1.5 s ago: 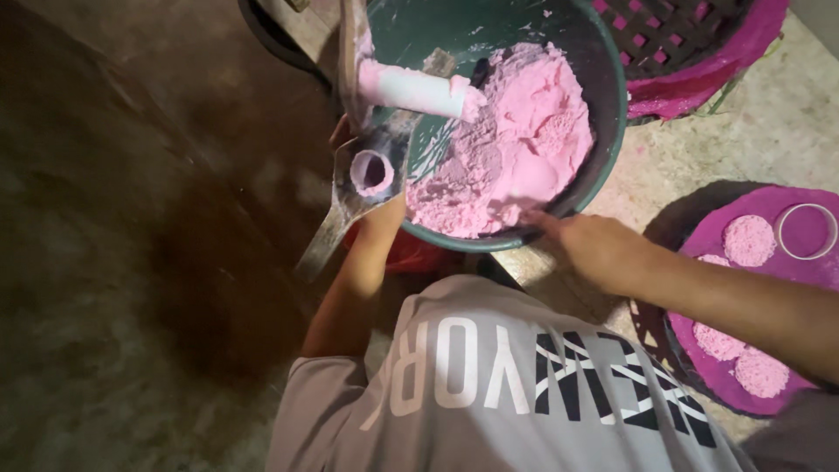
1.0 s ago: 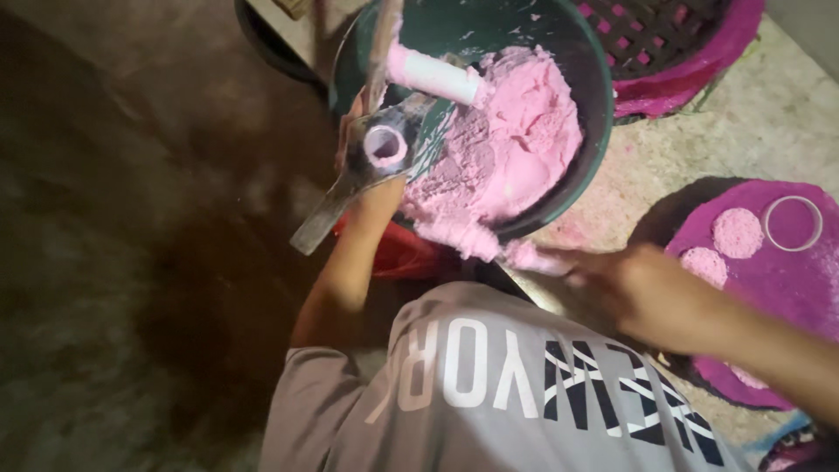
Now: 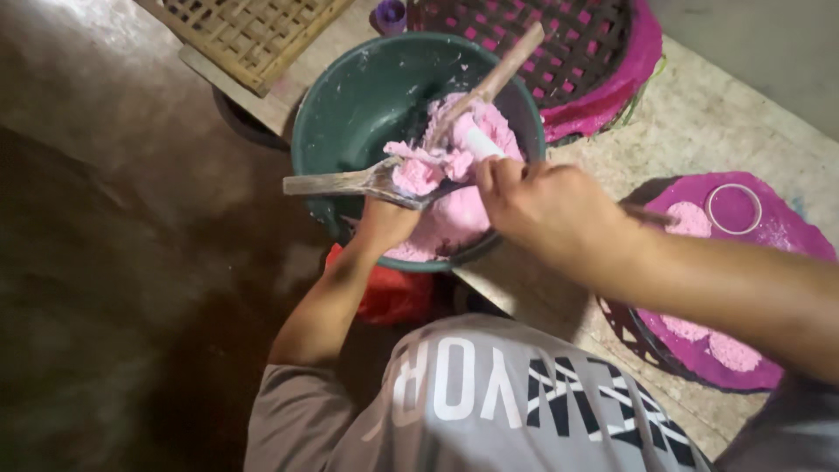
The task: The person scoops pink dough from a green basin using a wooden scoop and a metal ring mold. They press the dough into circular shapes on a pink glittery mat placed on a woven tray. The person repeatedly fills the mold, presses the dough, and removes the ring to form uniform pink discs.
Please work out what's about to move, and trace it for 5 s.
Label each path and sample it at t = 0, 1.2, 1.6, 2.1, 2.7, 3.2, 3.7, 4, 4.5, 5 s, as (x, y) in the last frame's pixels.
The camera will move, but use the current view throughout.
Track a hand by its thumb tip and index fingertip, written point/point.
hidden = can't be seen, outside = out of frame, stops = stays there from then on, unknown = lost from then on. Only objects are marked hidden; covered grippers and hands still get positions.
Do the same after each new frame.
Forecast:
wooden press handle with brass cylinder: (406, 181) (389, 158) (409, 183) (388, 192) (345, 168) (373, 155) (344, 134) (548, 250) (609, 356) (710, 287)
wooden press handle with white plunger: (465, 111) (378, 60) (455, 96) (420, 127) (353, 89) (355, 65) (358, 47) (704, 178) (706, 417) (779, 327)
long wooden dough spatula: (551, 193) (470, 187) (519, 181) (584, 196) (466, 181) (441, 168) (480, 219) (461, 214) stops
left hand: (429, 191)/(421, 159) (398, 139)/(351, 98) (410, 157)/(383, 103) (410, 189)/(401, 144) (370, 152)/(357, 126) (383, 155)/(364, 132) (375, 157)/(377, 149) (546, 284)/(578, 266) (602, 370)/(635, 352) (684, 281)/(707, 270)
right hand: (517, 200)/(505, 170) (494, 205)/(481, 179) (522, 188)/(510, 176) (548, 209)/(517, 180) (493, 199)/(475, 164) (466, 193)/(453, 174) (491, 195)/(485, 150) (764, 187)/(702, 112) (730, 417)/(730, 392) (743, 400)/(726, 329)

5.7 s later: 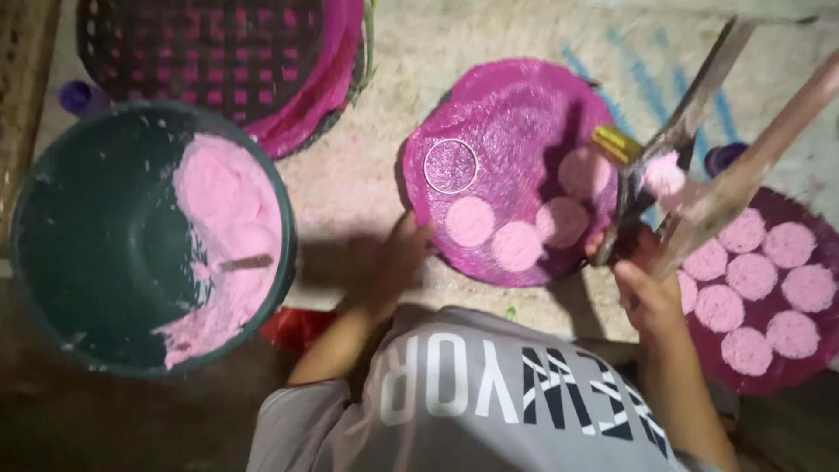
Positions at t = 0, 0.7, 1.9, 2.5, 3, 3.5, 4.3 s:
wooden press handle with brass cylinder: (652, 164) (575, 179) (448, 205) (437, 178) (446, 176) (433, 179) (691, 198)
wooden press handle with white plunger: (718, 197) (636, 197) (474, 181) (468, 167) (480, 161) (482, 179) (751, 225)
white ring mold: (450, 165) (450, 165) (450, 165) (450, 165) (450, 165) (450, 165) (513, 174)
left hand: (434, 217)/(435, 197) (423, 212)/(393, 184) (362, 137)/(374, 131) (365, 109)/(375, 112) (378, 108)/(393, 105) (379, 115)/(406, 110) (507, 208)/(513, 132)
right hand: (622, 268)/(615, 224) (590, 273)/(563, 230) (507, 189)/(529, 242) (499, 185)/(515, 216) (516, 176)/(541, 217) (517, 204)/(513, 215) (753, 283)/(684, 222)

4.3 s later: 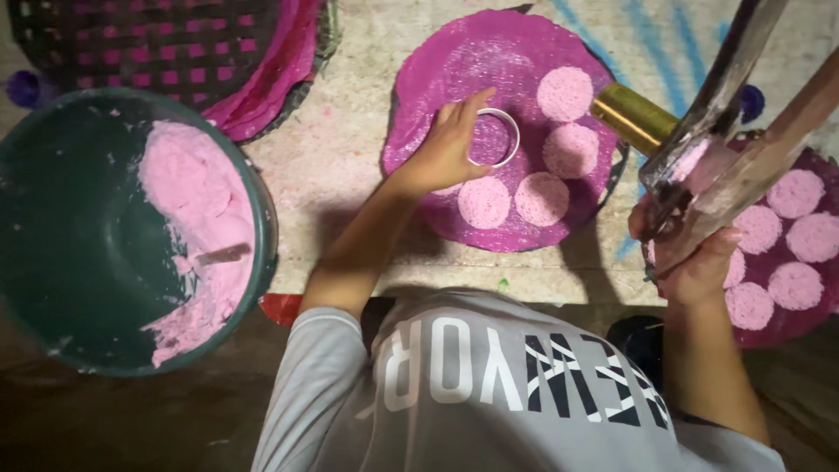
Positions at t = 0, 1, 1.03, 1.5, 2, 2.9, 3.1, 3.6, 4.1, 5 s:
wooden press handle with brass cylinder: (682, 151) (491, 144) (491, 144) (501, 128) (509, 139) (516, 103) (560, 68) (629, 120) (661, 147) (436, 312)
wooden press handle with white plunger: (747, 177) (510, 116) (509, 117) (521, 103) (527, 115) (547, 85) (592, 60) (672, 116) (696, 149) (502, 297)
white ring mold: (490, 138) (504, 146) (504, 146) (504, 146) (504, 146) (504, 146) (504, 146) (506, 142) (504, 145) (432, 86)
left hand: (488, 175)/(488, 90) (387, 56)/(411, 75) (387, 60)/(410, 79) (412, 51)/(426, 68) (417, 56)/(433, 70) (476, 94)/(489, 95) (475, 154)/(487, 111) (483, 166)/(508, 128) (499, 169)/(504, 119) (496, 283)/(513, 250)
right hand: (748, 242)/(675, 177) (549, 120)/(581, 174) (548, 122)/(579, 176) (553, 109)/(581, 138) (562, 113)/(586, 157) (587, 98)/(594, 128) (628, 86)/(617, 124) (686, 163)/(622, 176) (698, 195)/(633, 197) (546, 306)/(565, 237)

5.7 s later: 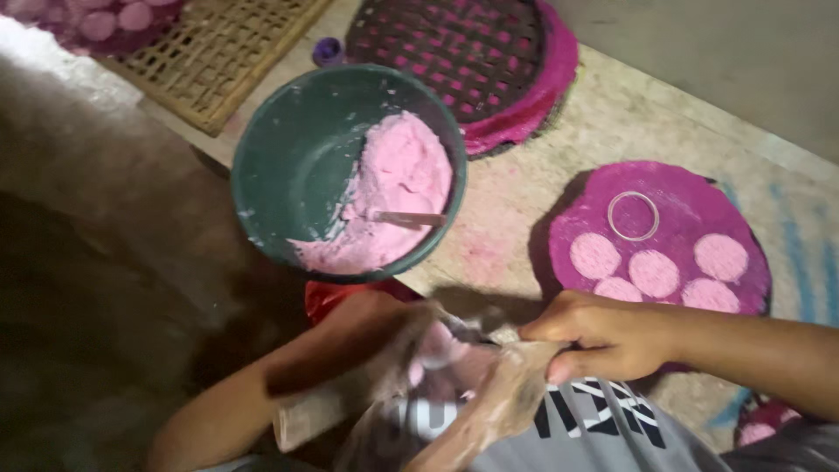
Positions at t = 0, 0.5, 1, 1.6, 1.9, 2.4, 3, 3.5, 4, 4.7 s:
wooden press handle with brass cylinder: (406, 354) (286, 222) (310, 251) (303, 243) (271, 204) (345, 214) (339, 210) (333, 219) (301, 222) (307, 225)
wooden press handle with white plunger: (511, 387) (306, 131) (272, 184) (259, 178) (242, 132) (370, 140) (372, 135) (368, 140) (342, 136) (336, 140)
long wooden dough spatula: (406, 218) (406, 218) (400, 169) (400, 236) (419, 221) (455, 148) (421, 179) (421, 192) (442, 155) (415, 162)
left hand: (481, 366)/(494, 350) (310, 238)/(316, 234) (326, 233)/(318, 230) (318, 218)/(305, 208) (282, 181)/(264, 160) (348, 203)/(336, 158) (354, 213)/(349, 180) (347, 209)/(333, 163) (325, 202)/(310, 158) (323, 197)/(304, 156)
right hand: (557, 382)/(553, 371) (411, 173)/(403, 141) (435, 182)/(429, 174) (426, 254)/(399, 240) (467, 230)/(431, 209) (456, 172)/(430, 158) (426, 202)/(415, 189) (405, 217)/(393, 197) (429, 184)/(404, 167) (402, 196)/(391, 182)

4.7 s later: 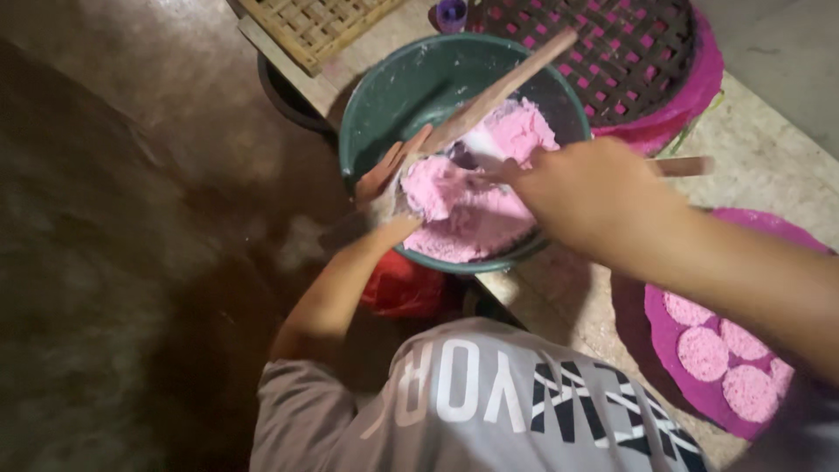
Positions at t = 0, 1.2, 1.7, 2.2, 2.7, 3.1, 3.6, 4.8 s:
wooden press handle with brass cylinder: (406, 203) (399, 126) (340, 97) (623, 278) (718, 342) (786, 312) outside (769, 345)
wooden press handle with white plunger: (465, 121) (406, 35) outside outside outside outside outside outside
long wooden dough spatula: (570, 170) (473, 187) (505, 220) (490, 214) stops
woven tray with glittery pink mat: (742, 321) (742, 321) (742, 321) (742, 321) (742, 321) (742, 321) (683, 314) (742, 326)
left hand: (430, 177)/(426, 129) (420, 130)/(356, 57) (384, 111)/(383, 100) (644, 328)/(664, 299) (734, 379)/(759, 344) (762, 314)/(800, 295) (628, 257)/(623, 242) (692, 317)/(711, 283)
right hand: (542, 203)/(528, 184) (492, 206)/(481, 175) (508, 220)/(490, 195) outside outside (786, 453)/(777, 392) outside/(829, 446) (816, 457)/(738, 406)

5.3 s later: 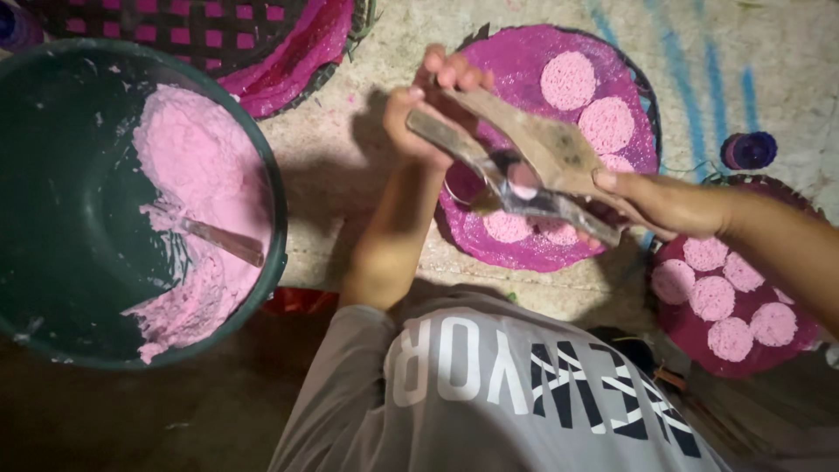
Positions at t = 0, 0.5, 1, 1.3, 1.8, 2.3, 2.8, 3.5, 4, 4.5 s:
wooden press handle with brass cylinder: (505, 184) (463, 173) (463, 138) (453, 162) (467, 147) (475, 143) (541, 135) (622, 163) (651, 163) (635, 140)
wooden press handle with white plunger: (557, 147) (499, 151) (505, 135) (494, 149) (510, 134) (522, 141) (589, 156) (672, 186) (699, 187) (680, 161)
white ring mold: (469, 178) (469, 178) (469, 178) (469, 178) (469, 178) (469, 178) (474, 183) (473, 178) (502, 126) (510, 125)
left hand: (416, 93)/(433, 73) (363, 84)/(383, 82) (380, 41)/(400, 52) (373, 58)/(391, 65) (388, 40)/(411, 46) (411, 73)/(446, 81) (438, 209)/(452, 183) (475, 215)/(465, 133) (495, 166)/(489, 74) (521, 115)/(509, 58)
right hand: (601, 176)/(575, 222) (539, 171)/(530, 223) (539, 163)/(536, 175) (530, 173)/(533, 220) (544, 156)/(553, 198) (554, 176)/(532, 176) (602, 215)/(558, 197) (658, 250)/(606, 206) (674, 248)/(624, 209) (679, 220)/(617, 205)

